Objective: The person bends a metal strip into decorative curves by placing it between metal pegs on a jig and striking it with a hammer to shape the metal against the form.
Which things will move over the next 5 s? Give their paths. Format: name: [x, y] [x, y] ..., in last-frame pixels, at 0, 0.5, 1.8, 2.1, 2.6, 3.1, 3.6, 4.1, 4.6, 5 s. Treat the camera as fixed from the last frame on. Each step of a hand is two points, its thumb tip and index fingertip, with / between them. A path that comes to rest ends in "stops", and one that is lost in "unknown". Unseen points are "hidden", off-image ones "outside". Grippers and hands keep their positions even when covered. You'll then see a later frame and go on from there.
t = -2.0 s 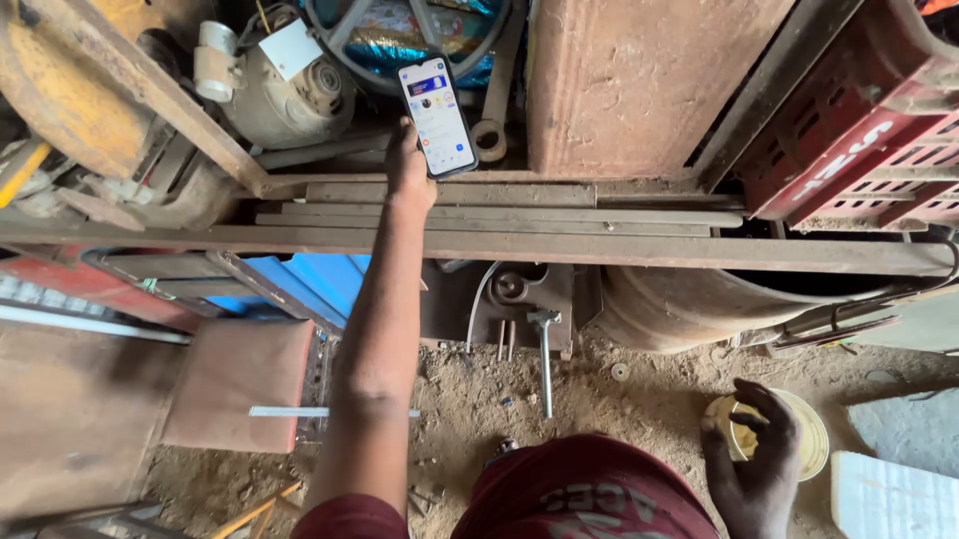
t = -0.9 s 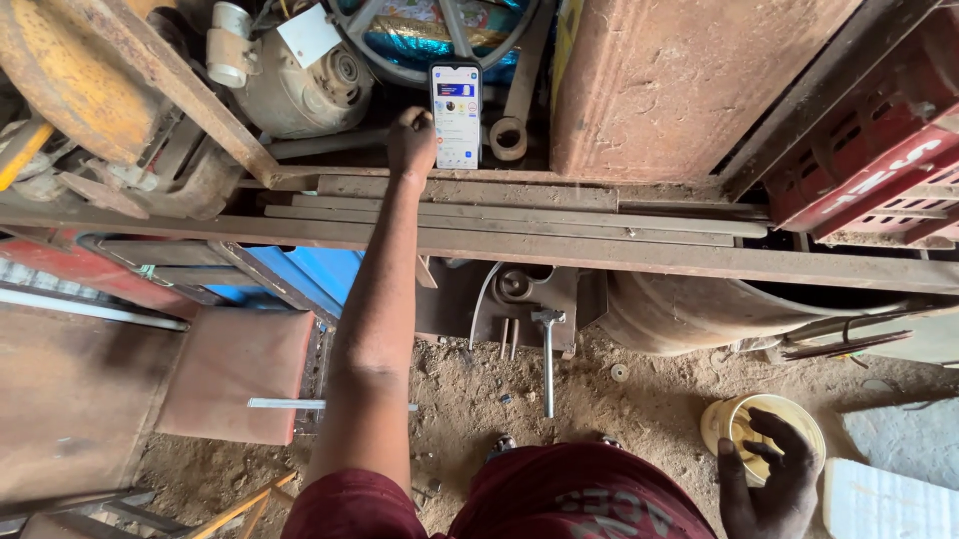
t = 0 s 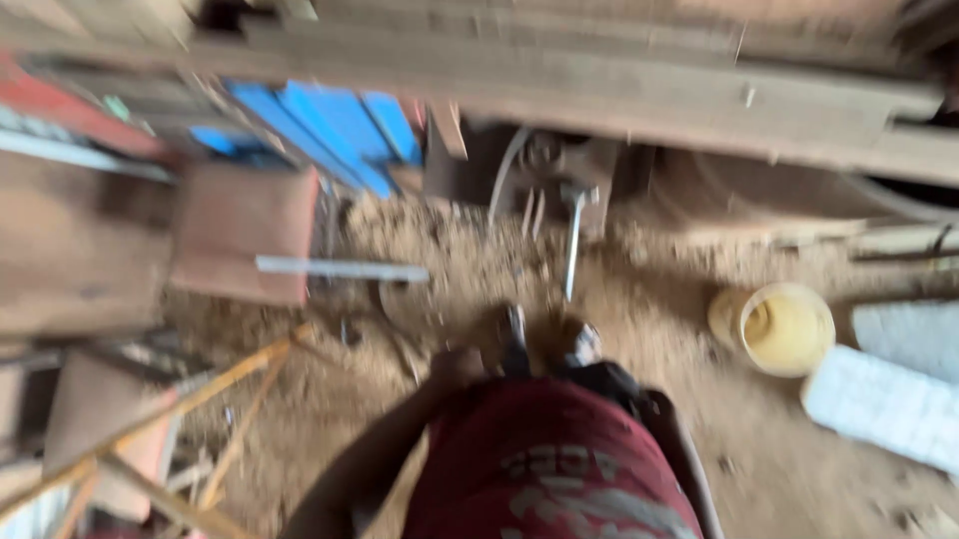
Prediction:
steel hammer: [574, 232] [574, 232] [574, 232] [574, 232] [574, 232] [585, 250] stops
curved metal strip with curled end: [514, 147] [514, 147] [514, 147] [514, 147] [537, 182] [528, 187] [527, 189] [531, 182] [534, 178] [534, 174]
left hand: [498, 392]/[493, 389] [483, 407]/[467, 409] [482, 351]/[478, 352] [492, 300]/[490, 304] [507, 259]/[502, 258] [503, 255]/[501, 258] [501, 259]/[500, 262] [499, 260]/[500, 263] [496, 257]/[495, 258] [490, 251]/[490, 252]
right hand: [627, 374]/[629, 365] [620, 408]/[618, 417] [608, 412]/[615, 410] [607, 397]/[613, 393] [578, 285]/[582, 276] [572, 280]/[575, 270] stops

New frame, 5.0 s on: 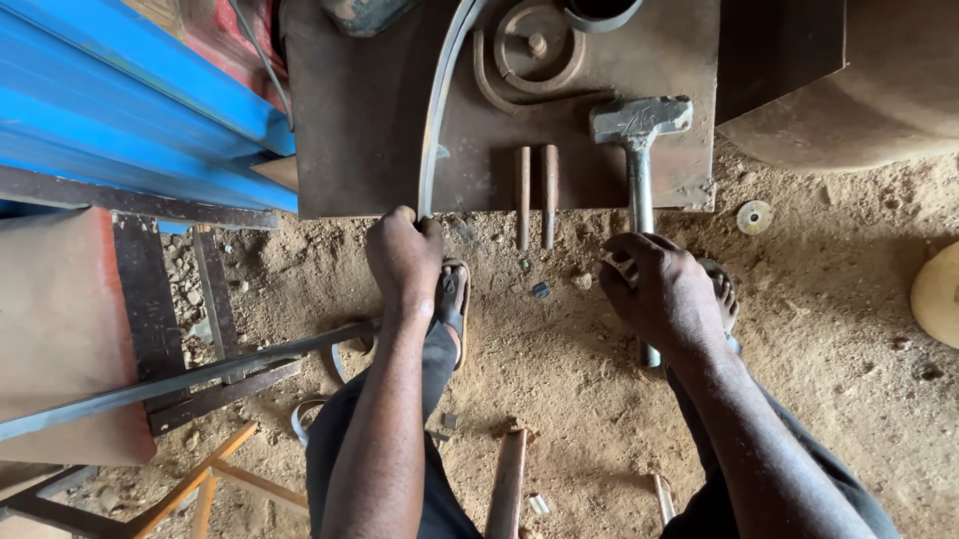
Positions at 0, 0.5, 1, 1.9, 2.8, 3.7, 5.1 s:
steel hammer: [640, 201] [633, 201] [638, 205] [637, 226] stops
curved metal strip with curled end: [468, 15] [459, 13] [454, 33] outside outside outside outside
left hand: [428, 224]/[427, 225] [424, 221]/[421, 223] [425, 215]/[421, 224] [430, 178]/[429, 178] [437, 195]/[435, 198] [436, 184]/[433, 191] [438, 184]/[433, 191]
right hand: [603, 271]/[609, 247] [603, 271]/[611, 247] [603, 274]/[610, 252] [651, 125]/[661, 92] [620, 50]/[617, 25] [624, 48]/[616, 23] [623, 50]/[623, 17]

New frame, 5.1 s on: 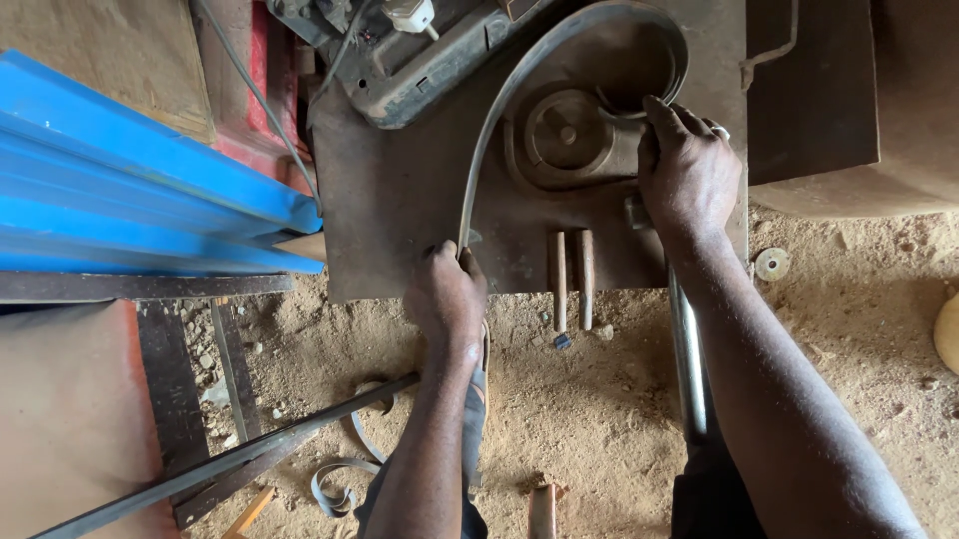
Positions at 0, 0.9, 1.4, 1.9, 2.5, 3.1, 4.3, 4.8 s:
steel hammer: [682, 304] [682, 304] [682, 304] [679, 308] [659, 336] [696, 287] [711, 388] [673, 362]
curved metal strip with curled end: [545, 45] [545, 57] [552, 39] [542, 29] [645, 222] [545, 322] [542, 269] [548, 265]
left hand: [468, 253]/[462, 259] [466, 247]/[450, 252] [461, 251]/[445, 257] [436, 233]/[431, 225] [458, 333]/[448, 342] [459, 339]/[433, 325] [475, 283]/[468, 283] [478, 278]/[473, 283]
right hand: [650, 130]/[650, 101] [633, 288]/[659, 253] [571, 406]/[567, 374] [639, 336]/[654, 337] [648, 369]/[649, 354] [683, 323]/[690, 296] [647, 414]/[666, 395] [673, 419]/[699, 400]

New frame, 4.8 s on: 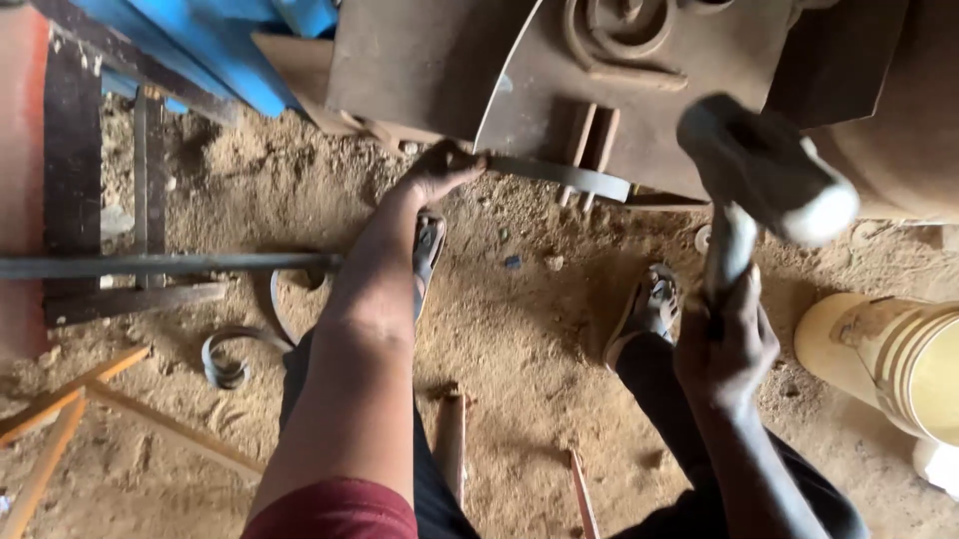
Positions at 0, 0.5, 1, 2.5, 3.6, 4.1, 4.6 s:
steel hammer: [737, 225] [637, 239] [705, 183] [722, 196] stops
curved metal strip with curled end: [562, 174] [542, 184] [558, 185] outside outside outside outside
left hand: [491, 166]/[474, 180] [480, 171]/[468, 153] [482, 187]/[458, 200] [502, 98]/[498, 99] [502, 165]/[497, 154] [493, 171]/[493, 161] [494, 172]/[490, 161]
right hand: [701, 297]/[746, 269] [654, 282]/[669, 232] [694, 230]/[724, 183] outside outside outside outside

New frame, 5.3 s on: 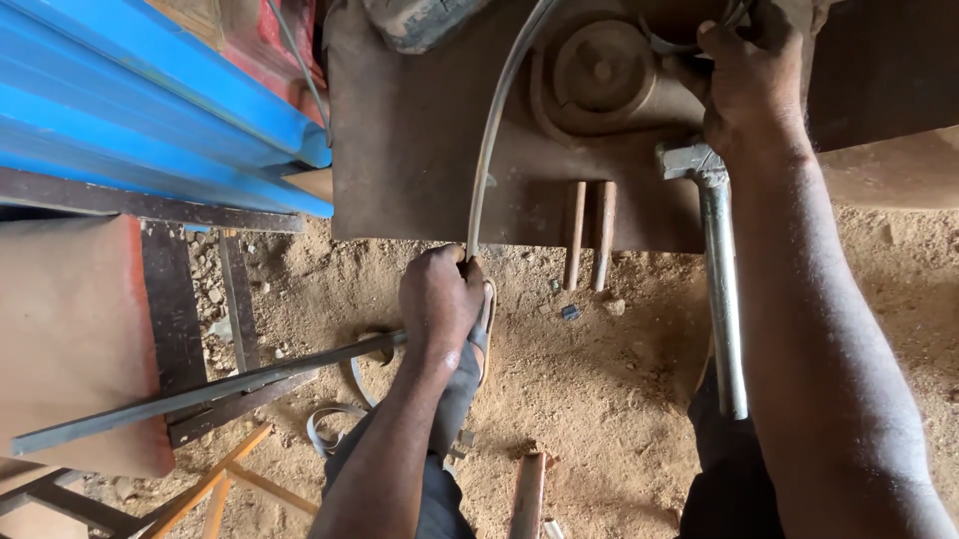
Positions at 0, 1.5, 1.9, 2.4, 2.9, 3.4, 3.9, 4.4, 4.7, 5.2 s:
steel hammer: [719, 255] [719, 255] [719, 255] [719, 255] [719, 255] [732, 245] [676, 312] [745, 341] [667, 319] [791, 404]
curved metal strip with curled end: [539, 15] [545, 5] outside [592, 147] [608, 292] [605, 260] [603, 237] [602, 236] [602, 246] [616, 238]
left hand: [477, 261]/[470, 261] [485, 261]/[465, 257] [476, 231]/[445, 216] [508, 267]/[475, 214] [584, 292]/[574, 301] [577, 257]/[566, 284] [559, 234]/[558, 244] [556, 235]/[558, 241] [557, 230]/[558, 238] [569, 222]/[569, 241]
right hand: [707, 26]/outside [710, 21]/outside [730, 25]/outside [746, 268]/[790, 179] [709, 332]/[714, 298] [731, 323]/[739, 317] [669, 372]/[681, 358] [703, 391]/[753, 360] [672, 368]/[693, 322] [734, 422]/[794, 398]

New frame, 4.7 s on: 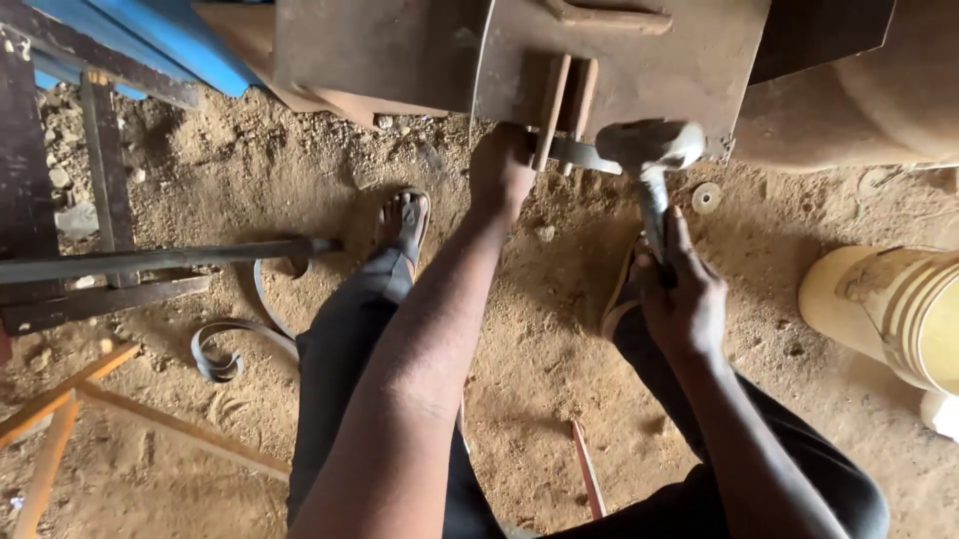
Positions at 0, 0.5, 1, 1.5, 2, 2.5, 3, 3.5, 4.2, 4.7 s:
steel hammer: [655, 202] [796, 239] [731, 177] [674, 199] [664, 209] [743, 215] [789, 205] [693, 180] [711, 157] [702, 145]
curved metal strip with curled end: [577, 151] [591, 145] [594, 148] [594, 149] [593, 150] [597, 163] [609, 160] [609, 153] [553, 242] [584, 159]
left hand: [535, 128]/[534, 141] [547, 124]/[543, 145] [549, 135]/[552, 131] [557, 132]/[557, 128] [565, 140]/[568, 141] [586, 157]/[595, 177] [606, 157]/[617, 157] [615, 147]/[625, 153] [550, 209]/[551, 222] [571, 175]/[546, 180]
right hand: [651, 252]/[679, 204] [730, 273]/[799, 235] [697, 235]/[746, 195] [659, 244]/[694, 199] [664, 250]/[672, 226] [685, 251]/[711, 225] [716, 246]/[751, 216] [664, 236]/[707, 188] [699, 194]/[716, 147] [680, 199]/[679, 143]

